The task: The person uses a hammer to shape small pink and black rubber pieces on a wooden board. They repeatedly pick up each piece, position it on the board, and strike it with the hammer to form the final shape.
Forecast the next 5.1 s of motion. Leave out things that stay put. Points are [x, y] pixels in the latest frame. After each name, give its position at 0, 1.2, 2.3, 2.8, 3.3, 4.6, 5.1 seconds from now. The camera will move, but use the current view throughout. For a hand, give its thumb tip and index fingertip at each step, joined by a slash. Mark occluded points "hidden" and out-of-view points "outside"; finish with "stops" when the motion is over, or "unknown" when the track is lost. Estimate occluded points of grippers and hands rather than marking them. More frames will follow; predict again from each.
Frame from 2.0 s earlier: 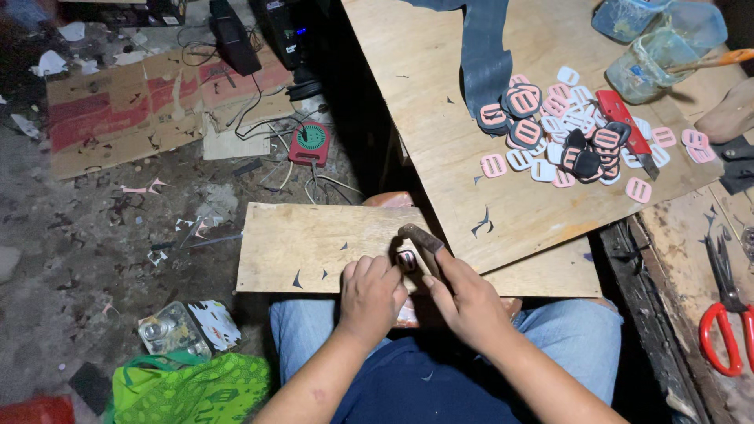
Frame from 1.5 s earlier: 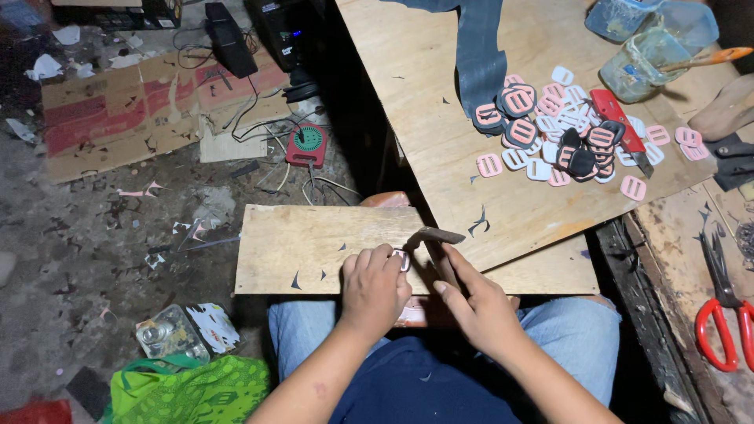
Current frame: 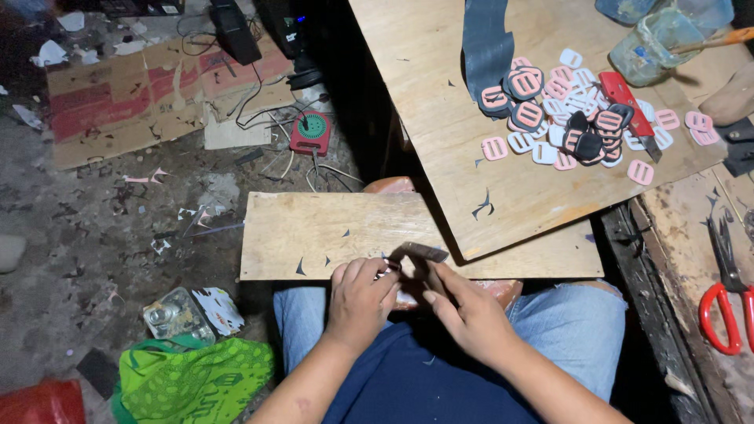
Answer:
wooden-handled hammer: [426, 266] [430, 259] [527, 264] [520, 251] [558, 249] [538, 256] [537, 263]
black-wrapped pink buckle: [386, 270] [390, 264] [424, 259] [435, 252] [509, 182] [579, 127] [579, 127]
left hand: [396, 289]/[397, 277] [389, 284]/[391, 272] [426, 256]/[435, 257] [439, 253]/[444, 249] [503, 182]/[502, 171] [516, 104]/[524, 86] [488, 172]/[490, 159]
right hand: [429, 298]/[434, 260] [436, 291]/[440, 260] [528, 279]/[504, 264] [514, 276]/[513, 256] [549, 268]/[579, 254] [533, 272]/[560, 259] [542, 283]/[564, 265]

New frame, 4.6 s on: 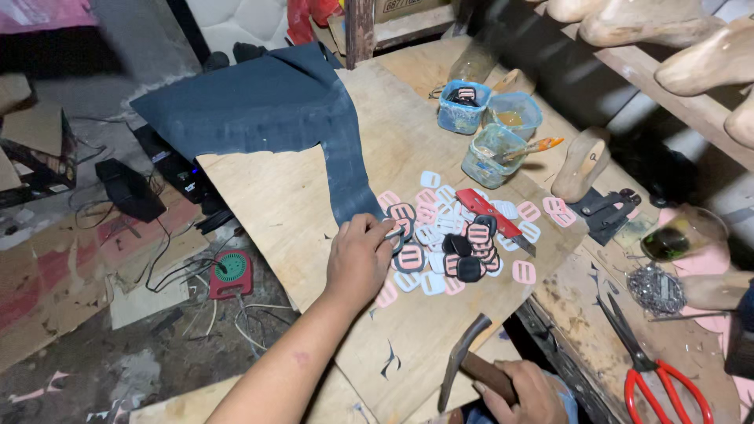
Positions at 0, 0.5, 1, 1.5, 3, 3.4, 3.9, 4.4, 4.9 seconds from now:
wooden-handled hammer: [477, 366] [473, 390] outside outside [399, 353] [400, 342] [387, 326] [410, 289] [373, 305]
black-wrapped pink buckle: hidden [391, 296] [347, 360] [325, 384] [305, 311] [305, 296] [341, 333] [298, 297] [309, 292]
pair of dark-backed pink buckles: hidden [411, 306] [426, 313] stops
left hand: [393, 242]/[394, 223] [392, 313]/[389, 298] [341, 364]/[341, 350] [323, 392]/[310, 361] [303, 309]/[303, 296] [302, 290]/[300, 280] [329, 328]/[334, 314] [296, 297]/[295, 289] [303, 287]/[304, 282]
right hand: [479, 385]/[498, 363] [486, 410]/[498, 388] outside outside/[460, 421] [434, 340]/[406, 329] [381, 361]/[389, 330] [359, 335]/[362, 341] [388, 278]/[388, 285] [353, 328]/[362, 315]

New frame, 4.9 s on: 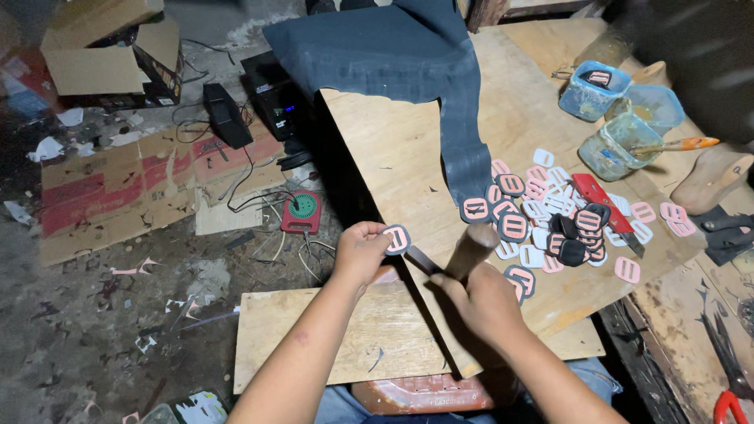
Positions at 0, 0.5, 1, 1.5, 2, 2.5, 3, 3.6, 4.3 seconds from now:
wooden-handled hammer: [461, 264] [388, 199] [397, 196] [400, 200] [397, 198] [399, 195] [410, 198] [409, 193] [399, 195]
right hand: [439, 279]/[446, 271] [403, 231]/[418, 220] [405, 235]/[420, 225] [411, 238]/[424, 223] [410, 235]/[421, 219] stops

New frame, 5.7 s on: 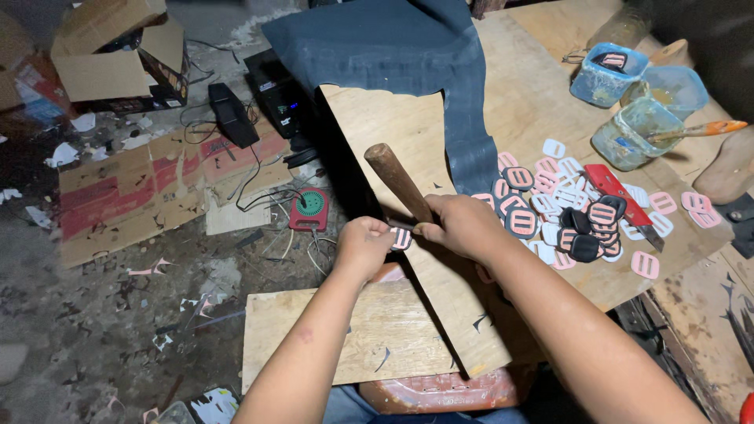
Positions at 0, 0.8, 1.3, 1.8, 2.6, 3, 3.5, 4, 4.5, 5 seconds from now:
wooden-handled hammer: [403, 190] [401, 192] [405, 188] [410, 182] [399, 182] [400, 182] [397, 183] [397, 184] [489, 331] [473, 417]
black-wrapped pink buckle: [401, 238] [399, 237] [399, 236] [399, 235] [399, 235] [399, 234] [400, 234] [400, 236] [403, 355] [403, 362]
left hand: [398, 229]/[395, 226] [399, 227]/[397, 226] [395, 227]/[391, 225] [396, 224]/[393, 221] [394, 225]/[393, 222] [397, 224]/[393, 223] [398, 228]/[394, 226] [401, 221]/[393, 223] [395, 344]/[396, 337] [406, 386]/[403, 364]
right hand: [417, 231]/[423, 212] [416, 232]/[424, 215] [407, 230]/[415, 212] [410, 228]/[414, 210] [407, 226]/[413, 206] [407, 228]/[414, 208] [405, 229]/[410, 208] [411, 232]/[416, 213] [470, 340]/[469, 298] outside/[454, 378]

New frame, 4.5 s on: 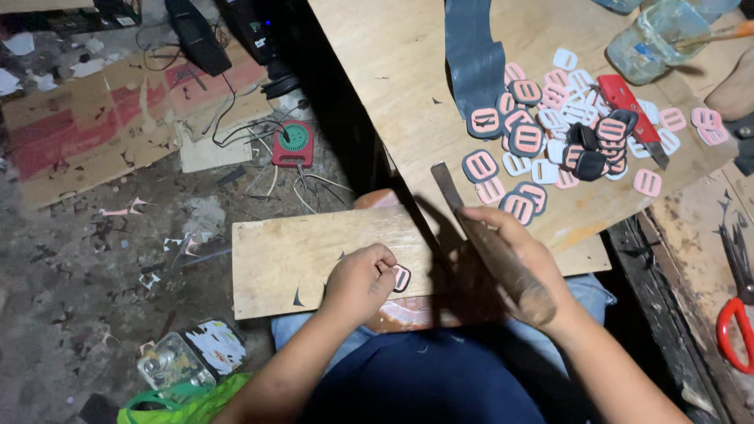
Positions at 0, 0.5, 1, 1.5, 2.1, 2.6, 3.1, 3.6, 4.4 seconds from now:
wooden-handled hammer: [489, 247] [470, 328] [440, 292] [436, 279] [438, 284] [425, 286] [421, 257] [413, 282] [421, 281]
black-wrapped pink buckle: [399, 278] [400, 284] [399, 286] [401, 289] [394, 287] [392, 291] [394, 290] [386, 291] [394, 288]
left hand: [391, 267]/[392, 260] [402, 306]/[400, 286] [405, 306]/[400, 292] [404, 308]/[402, 292] [386, 310]/[392, 293] [397, 309]/[397, 294] [387, 310]/[393, 298] [391, 313]/[391, 300] [402, 309]/[401, 295]
right hand: [470, 257]/[469, 217] [473, 351]/[452, 294] [447, 318]/[442, 292] [436, 303]/[432, 279] [443, 307]/[441, 280] [430, 306]/[435, 296] [426, 270]/[416, 237] [421, 305]/[423, 287] [430, 300]/[437, 293]

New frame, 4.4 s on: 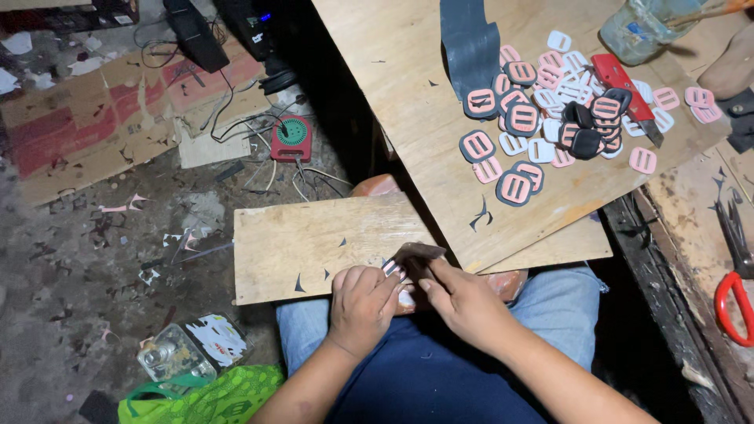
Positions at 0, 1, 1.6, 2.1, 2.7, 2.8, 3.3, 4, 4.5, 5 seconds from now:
wooden-handled hammer: [419, 263] [494, 265] [546, 259] [600, 271] [600, 205] [630, 166] [594, 150] [545, 238] [511, 226] [506, 210]
black-wrapped pink buckle: [392, 270] [392, 247] [466, 233] [503, 266] [562, 194] [587, 146] [563, 152] [573, 150] stops
pink buckle on dark backing: [477, 146] [477, 146] [477, 146] [477, 146] [477, 146] [477, 146] [477, 146] [468, 145] [473, 154] [449, 168]
plain pink buckle: [488, 170] [488, 170] [488, 170] [488, 170] [488, 170] [488, 170] [488, 170] [488, 170] [474, 177] [447, 190]
left hand: [401, 291]/[400, 276] [397, 256]/[391, 243] [465, 235]/[468, 240] [510, 267]/[503, 273] [445, 227]/[412, 201] [437, 219]/[397, 206] [435, 219]/[403, 178] [463, 164]/[451, 130] [460, 173]/[469, 141] [437, 187]/[451, 157]
right hand: [429, 281]/[436, 275] [491, 261]/[478, 250] [554, 261]/[532, 242] [593, 278]/[564, 257] [565, 211]/[575, 203] [598, 170]/[624, 141] [572, 163]/[598, 138] [535, 235]/[545, 222] [511, 252]/[522, 216] [500, 232]/[513, 193]

